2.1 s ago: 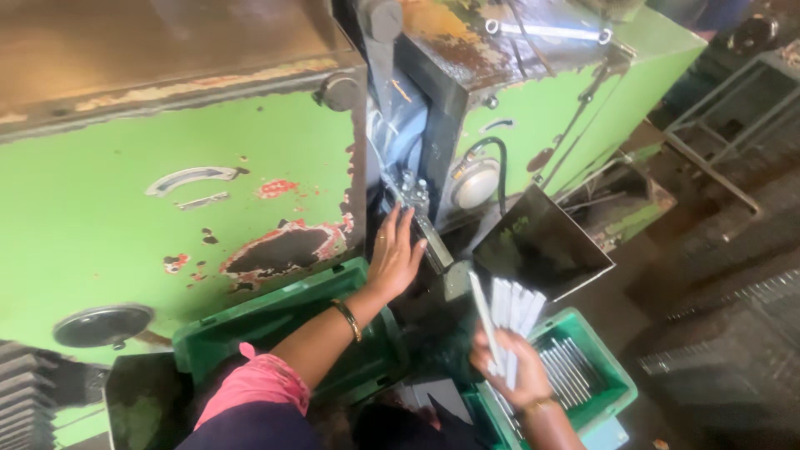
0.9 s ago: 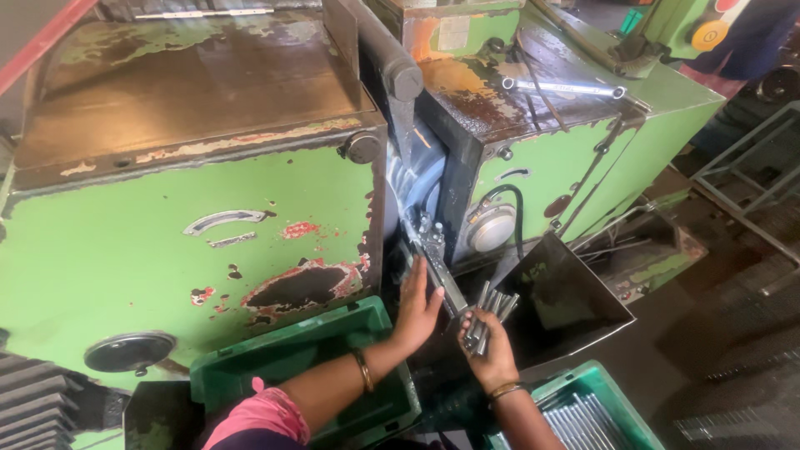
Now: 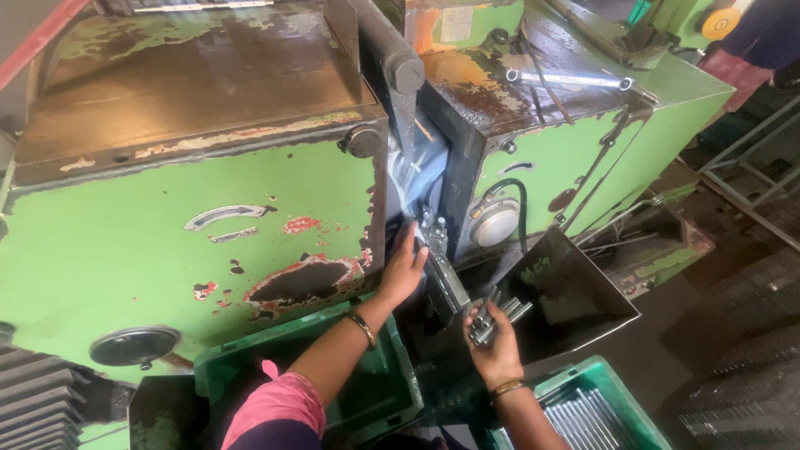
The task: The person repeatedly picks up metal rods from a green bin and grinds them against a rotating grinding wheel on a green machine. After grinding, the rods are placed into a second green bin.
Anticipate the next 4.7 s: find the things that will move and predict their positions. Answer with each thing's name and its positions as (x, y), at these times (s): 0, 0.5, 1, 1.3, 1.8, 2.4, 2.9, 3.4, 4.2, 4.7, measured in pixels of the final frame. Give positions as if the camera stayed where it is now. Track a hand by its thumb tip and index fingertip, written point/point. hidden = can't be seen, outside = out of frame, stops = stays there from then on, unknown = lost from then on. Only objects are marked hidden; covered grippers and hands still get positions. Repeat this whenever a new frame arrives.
bunch of steel rods: (496, 320) (495, 317) (485, 311) (490, 313) (491, 318) (493, 319) (497, 314) (482, 302) (491, 313) (499, 311)
steel rod: hidden (473, 303) (446, 295) (429, 261) (419, 245) (419, 243) (415, 236) hidden hidden hidden
steel rod: hidden hidden hidden hidden hidden hidden (477, 298) (451, 300) (431, 265) (420, 243)
left hand: (425, 249)/(412, 222) (424, 255)/(403, 229) (459, 322)/(437, 287) (440, 278)/(426, 248) (434, 267)/(420, 237) (426, 256)/(413, 228) (420, 246)/(413, 224) (473, 347)/(450, 303) (447, 294)/(428, 255) (431, 262)/(412, 230)
right hand: (490, 304)/(485, 306) (485, 314)/(471, 311) (470, 309)/(466, 307) (483, 302)/(477, 298) (483, 307)/(479, 305) (487, 307)/(481, 307) (486, 309)/(474, 304) (468, 309)/(462, 308) (486, 301)/(481, 295) (492, 301)/(490, 295)

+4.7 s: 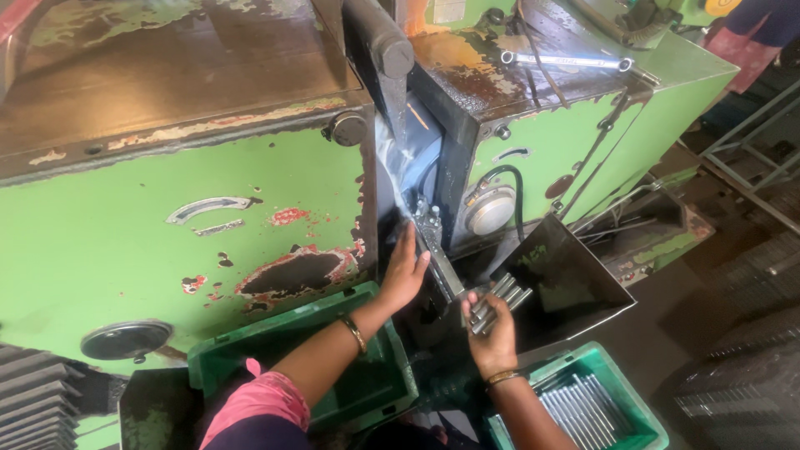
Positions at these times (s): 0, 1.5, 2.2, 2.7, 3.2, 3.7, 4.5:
bunch of steel rods: (496, 304) (482, 294) (489, 307) (492, 308) (493, 312) (496, 300) (498, 301)
steel rod: hidden (450, 294) (421, 248) (418, 238) (414, 233) (411, 225) hidden
steel rod: hidden hidden hidden hidden hidden (476, 290) (442, 286)
left hand: (428, 254)/(408, 222) (466, 330)/(443, 288) (434, 265)/(415, 232) (429, 256)/(411, 223) (422, 248)/(408, 218) (418, 236)/(402, 210) (458, 314)/(436, 278)
right hand: (489, 294)/(488, 288) (474, 295)/(462, 296) (482, 297)/(475, 296) (481, 299)/(475, 290) (487, 300)/(481, 299) (490, 297)/(479, 294) (482, 299)/(479, 293)

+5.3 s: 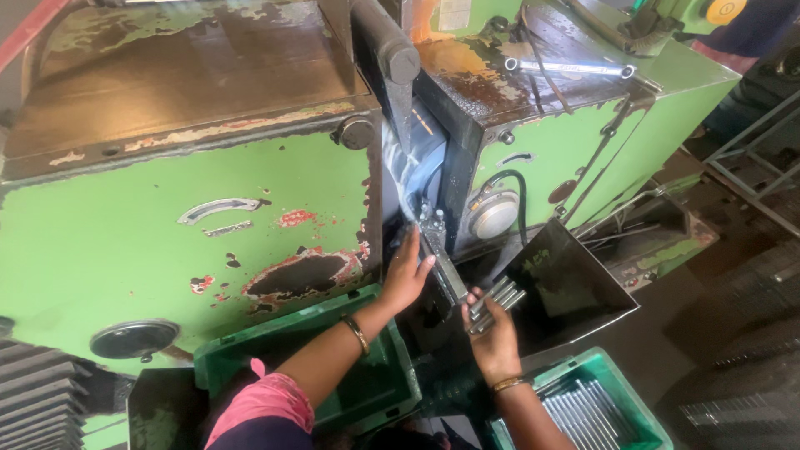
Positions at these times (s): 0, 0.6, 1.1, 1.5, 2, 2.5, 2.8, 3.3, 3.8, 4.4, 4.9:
bunch of steel rods: (495, 304) (494, 303) (496, 299) (480, 292) (491, 301) (496, 303) (496, 304) (494, 305) (498, 296) (475, 291) (488, 302)
steel rod: (421, 240) (417, 230) (416, 225) hidden hidden hidden hidden hidden hidden hidden hidden
steel rod: hidden hidden (478, 291) (453, 301) (433, 268) (424, 245) (422, 237) (419, 229) (418, 225) hidden hidden
steel rod: hidden hidden hidden hidden hidden hidden hidden hidden (486, 286) (453, 297) (430, 255)
left hand: (432, 258)/(414, 225) (426, 245)/(410, 215) (421, 234)/(408, 208) (467, 338)/(445, 294) (447, 295)/(430, 256) (436, 261)/(414, 226) (433, 255)/(413, 221) (427, 244)/(412, 214) (424, 232)/(413, 208) (465, 331)/(441, 290) (443, 275)/(421, 240)
right hand: (489, 297)/(478, 292) (493, 296)/(476, 294) (488, 301)/(480, 279) (473, 297)/(461, 290) (486, 295)/(484, 287) (487, 296)/(485, 290) (490, 296)/(490, 287) (492, 296)/(483, 292) (492, 298)/(482, 280) (474, 298)/(463, 293) (484, 300)/(487, 281)

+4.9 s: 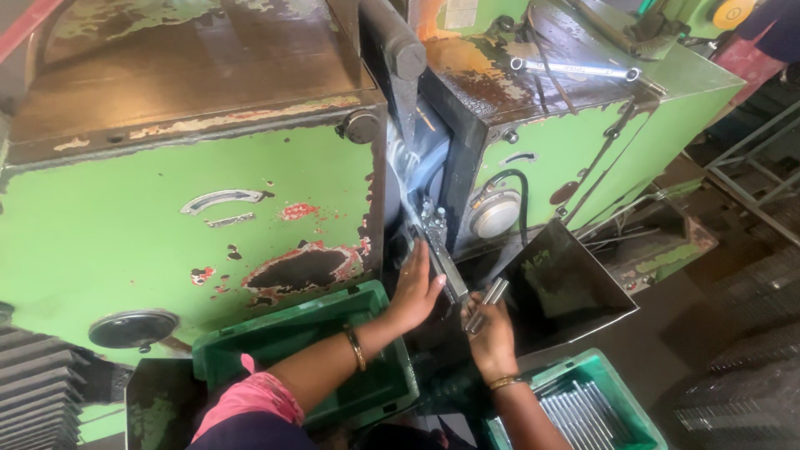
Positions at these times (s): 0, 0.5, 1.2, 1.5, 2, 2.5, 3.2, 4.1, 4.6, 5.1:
steel rod: (430, 256) (423, 240) (420, 230) (417, 226) hidden hidden hidden hidden hidden hidden
steel rod: hidden hidden hidden (485, 300) (457, 303) (434, 267) (423, 242) (417, 230) hidden hidden
steel rod: hidden hidden hidden hidden (474, 290) (483, 299) (489, 303) (482, 300) (462, 308) (449, 284)
left hand: (443, 277)/(421, 242) (434, 258)/(415, 225) (427, 243)/(410, 212) (423, 237)/(412, 212) (457, 324)/(443, 285) (444, 287)/(426, 253) (433, 259)/(415, 225) (424, 241)/(414, 214) (428, 251)/(411, 225) (459, 308)/(439, 270)
right hand: (483, 303)/(486, 283) (492, 299)/(488, 287) (495, 299)/(486, 300) (495, 296)/(485, 301) (467, 298)/(458, 281) (487, 294)/(479, 282) (499, 296)/(482, 300) (496, 296)/(476, 284) (475, 304)/(466, 278) (497, 290)/(482, 276)

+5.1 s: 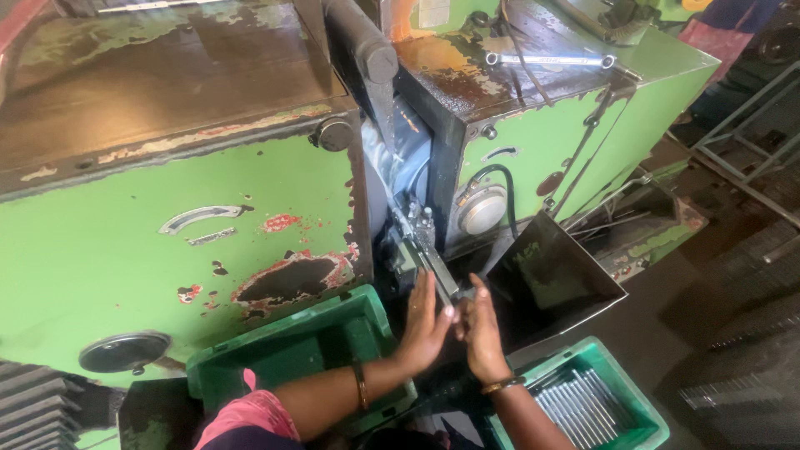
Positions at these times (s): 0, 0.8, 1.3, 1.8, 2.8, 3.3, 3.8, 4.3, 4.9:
bunch of steel rods: hidden hidden hidden hidden hidden hidden (513, 416) (540, 408) (551, 395)
steel rod: (438, 285) (411, 248) (407, 235) (404, 229) hidden hidden hidden hidden hidden
left hand: (448, 308)/(427, 271) (421, 263)/(400, 226) (419, 250)/(400, 217) (411, 239)/(399, 213) (412, 265)/(401, 232) (417, 261)/(408, 229) (418, 259)/(409, 228) stops
right hand: (484, 288)/(470, 275) (485, 291)/(466, 281) (486, 292)/(468, 279) (487, 290)/(468, 278) (544, 397)/(578, 376) (518, 422)/(550, 396) (514, 427)/(526, 407) (539, 422)/(541, 425) (540, 401)/(538, 392)

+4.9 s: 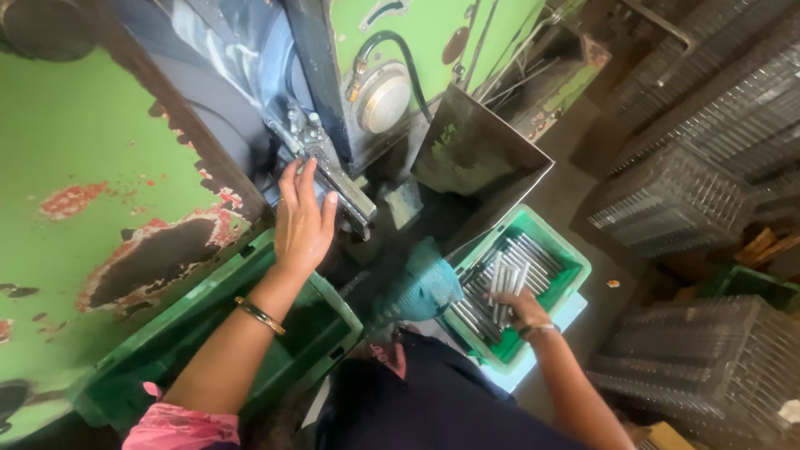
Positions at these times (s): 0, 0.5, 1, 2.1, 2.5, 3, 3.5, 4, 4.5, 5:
bunch of steel rods: (505, 288) (498, 306) (487, 279) (422, 246) (428, 238) (427, 241) (421, 242) (411, 245) (412, 237) (421, 234)
steel rod: hidden hidden (462, 283) (344, 209) (330, 184) (317, 178) (314, 173) hidden hidden hidden
steel rod: hidden hidden hidden hidden hidden hidden hidden (381, 238) (353, 221) (326, 188)
left hand: (334, 194)/(310, 160) (335, 195)/(312, 162) (335, 196)/(307, 162) (378, 236)/(334, 191) (352, 210)/(318, 170) (339, 193)/(311, 162) (326, 182)/(306, 157) (332, 205)/(306, 180) (386, 254)/(347, 219) (348, 206)/(311, 175)
right hand: (496, 296)/(492, 288) (481, 306)/(478, 304) (482, 299)/(459, 296) (412, 238)/(403, 238) (420, 236)/(412, 233) (419, 235)/(404, 229) (419, 227)/(410, 224) (405, 247)/(390, 226) (407, 228)/(391, 226) (406, 228)/(396, 222)

